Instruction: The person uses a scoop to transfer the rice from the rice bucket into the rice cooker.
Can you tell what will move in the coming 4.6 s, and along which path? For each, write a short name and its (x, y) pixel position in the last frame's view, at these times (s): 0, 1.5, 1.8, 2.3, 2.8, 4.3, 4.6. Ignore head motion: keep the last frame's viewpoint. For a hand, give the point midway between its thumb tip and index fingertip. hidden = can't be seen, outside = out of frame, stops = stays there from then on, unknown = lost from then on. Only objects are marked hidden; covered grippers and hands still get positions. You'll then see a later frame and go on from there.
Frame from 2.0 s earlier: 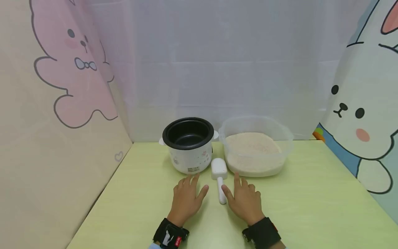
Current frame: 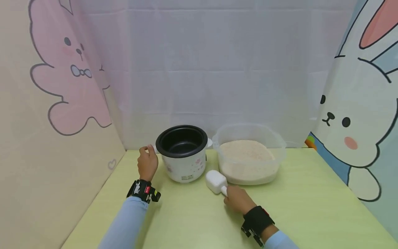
white plastic rice scoop: (219, 184) (223, 180) (220, 172) (220, 152) (232, 138) (257, 143) (257, 145)
left hand: (148, 147) (158, 145) stops
right hand: (227, 198) (231, 191) (230, 184) (229, 167) (240, 151) (262, 153) (261, 154)

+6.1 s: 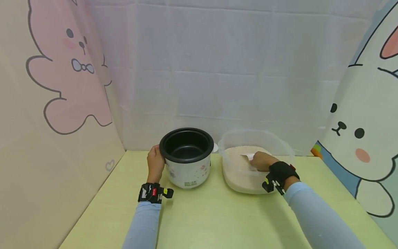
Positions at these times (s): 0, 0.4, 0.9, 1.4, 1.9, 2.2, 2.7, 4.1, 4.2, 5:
white plastic rice scoop: (249, 158) (245, 159) (245, 159) (240, 158) (240, 154) (244, 148) (242, 133) (212, 130) (211, 131) (208, 131)
right hand: (253, 165) (249, 164) (247, 163) (244, 161) (247, 157) (251, 152) (247, 139) (216, 137) (214, 138) (210, 139)

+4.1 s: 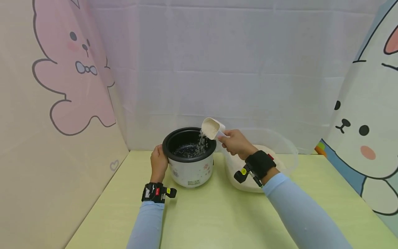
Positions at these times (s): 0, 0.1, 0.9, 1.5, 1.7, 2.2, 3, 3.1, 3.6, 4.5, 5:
white plastic rice scoop: (214, 129) (213, 130) (210, 130) (209, 130) (208, 130) (206, 131) (203, 133) (203, 133) (203, 131) (232, 127) (244, 144)
right hand: (218, 136) (216, 137) (213, 138) (213, 140) (213, 142) (211, 142) (209, 144) (209, 143) (210, 142) (237, 140) (250, 155)

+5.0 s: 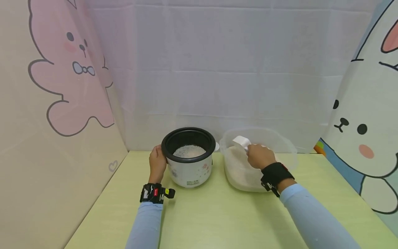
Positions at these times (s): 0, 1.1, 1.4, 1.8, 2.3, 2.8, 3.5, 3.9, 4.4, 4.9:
white plastic rice scoop: (243, 143) (240, 159) (240, 159) (239, 159) (238, 159) (237, 157) (237, 152) (238, 150) (244, 140) (238, 130)
right hand: (248, 154) (248, 164) (247, 165) (246, 165) (244, 164) (245, 160) (242, 157) (243, 154) (247, 148) (241, 139)

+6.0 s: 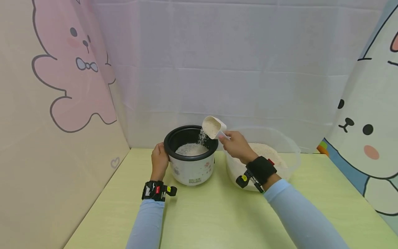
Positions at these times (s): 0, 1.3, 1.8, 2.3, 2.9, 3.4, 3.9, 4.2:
white plastic rice scoop: (215, 128) (203, 130) (199, 132) (201, 133) (202, 135) (211, 128) (241, 134) (255, 138)
right hand: (218, 137) (207, 142) (204, 144) (208, 145) (210, 145) (220, 138) (249, 144) (262, 149)

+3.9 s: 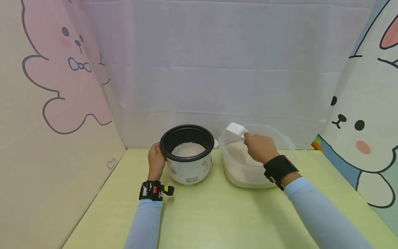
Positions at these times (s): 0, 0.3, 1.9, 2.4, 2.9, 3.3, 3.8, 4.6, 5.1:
white plastic rice scoop: (237, 132) (251, 136) hidden hidden (243, 157) (241, 156) (239, 156) (238, 151) (242, 145)
right hand: (246, 142) (258, 147) unknown

